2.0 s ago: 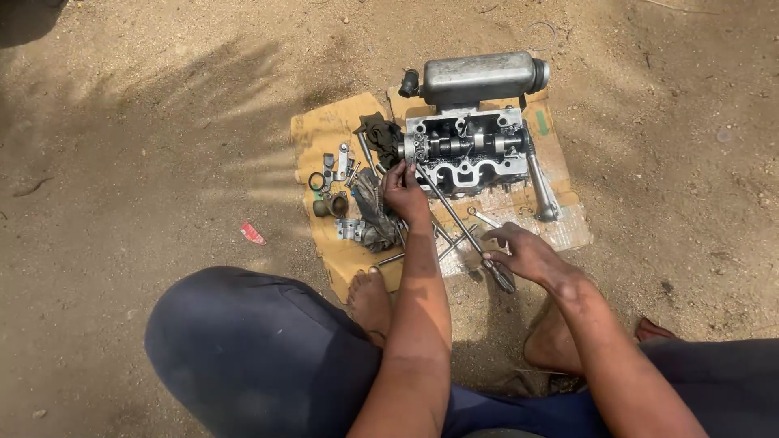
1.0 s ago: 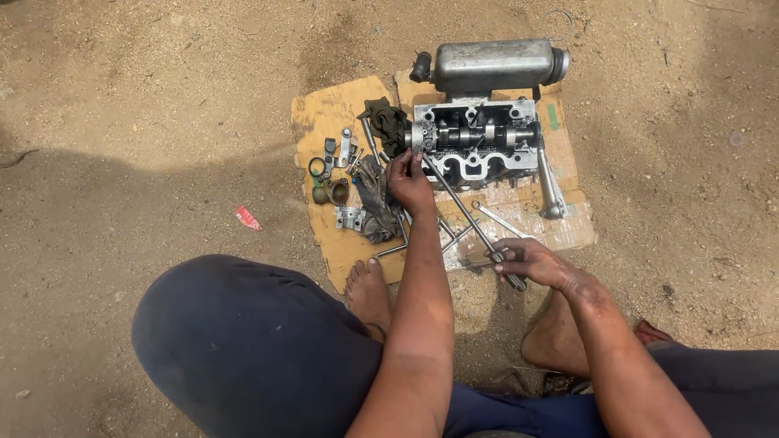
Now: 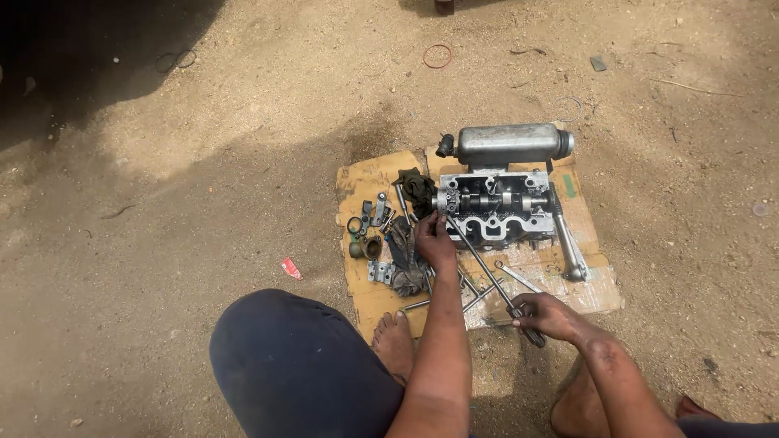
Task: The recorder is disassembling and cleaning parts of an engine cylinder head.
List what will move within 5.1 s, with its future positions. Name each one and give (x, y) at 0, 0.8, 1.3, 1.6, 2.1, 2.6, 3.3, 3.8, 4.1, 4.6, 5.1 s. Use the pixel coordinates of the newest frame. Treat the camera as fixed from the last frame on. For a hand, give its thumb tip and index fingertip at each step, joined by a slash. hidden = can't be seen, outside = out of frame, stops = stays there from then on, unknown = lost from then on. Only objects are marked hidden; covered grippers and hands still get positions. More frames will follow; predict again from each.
long screwdriver with dark handle: (495, 282) (487, 286) (485, 287) (484, 287) (478, 284) (478, 283) (475, 281) (481, 276) (478, 276) (476, 280) (478, 284)
left hand: (440, 217)/(437, 213) (441, 217)/(438, 212) (439, 217)/(436, 213) (439, 218)/(435, 214) (432, 216)/(428, 212) (433, 216)/(429, 212) (434, 215)/(430, 211) (440, 210)/(437, 206) (441, 209)/(430, 201) (440, 192)/(431, 178) (445, 213)/(430, 181)
right hand: (515, 325)/(509, 308) (497, 323)/(493, 312) (498, 324)/(497, 317) (495, 324)/(495, 322) (482, 323)/(488, 318) (486, 321)/(487, 318) (489, 320)/(486, 316) (494, 319)/(491, 307) (492, 319)/(491, 305) (490, 318)/(486, 308) (493, 322)/(487, 311)

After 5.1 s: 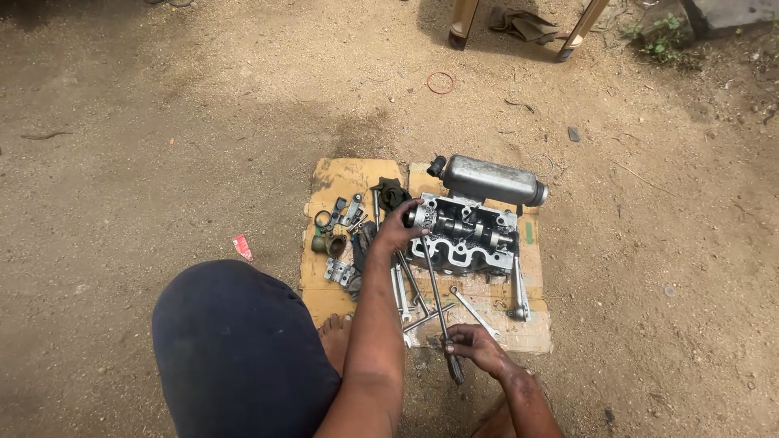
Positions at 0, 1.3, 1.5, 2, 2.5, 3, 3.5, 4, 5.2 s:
long screwdriver with dark handle: (441, 311) (443, 310) (443, 311) (438, 309) (447, 295) (457, 297) (445, 309) (448, 317) (443, 318)
silver camshaft bearing cap: (425, 218) (432, 221) (432, 219) (426, 222) (429, 206) (431, 208) (434, 219) (431, 207) (417, 191)
left hand: (430, 235)/(422, 201) (417, 243)/(435, 205) (416, 241)/(436, 204) (412, 244)/(429, 206) (416, 231)/(431, 196) (417, 231)/(431, 198) (420, 239)/(434, 205) (417, 228)/(432, 193) (411, 209)/(418, 186)
right hand: (448, 351)/(443, 340) (448, 352)/(447, 345) (445, 352)/(446, 345) (444, 349)/(444, 340) (469, 337)/(463, 334) (484, 353)/(474, 342) (450, 352)/(444, 342) stops

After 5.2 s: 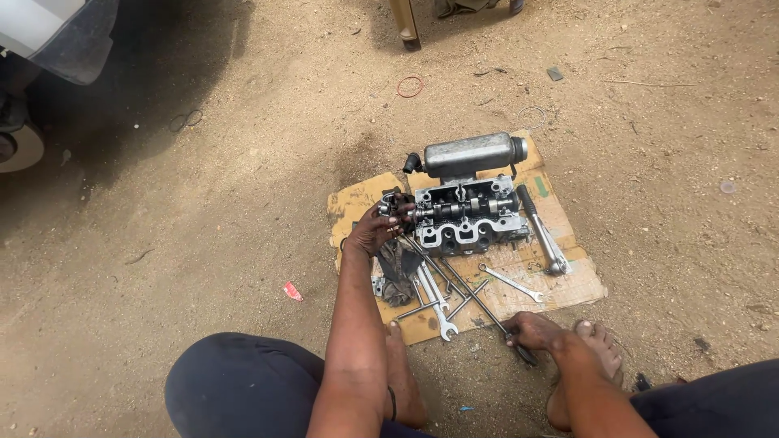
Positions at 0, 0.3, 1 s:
silver camshaft bearing cap: (392, 206) (394, 205) (406, 224)
left hand: (395, 222)/(399, 197) (389, 215)/(405, 203) (394, 228)/(421, 222)
right hand: (507, 345)/(500, 336) (502, 342)/(504, 336) (482, 314)/(488, 308)

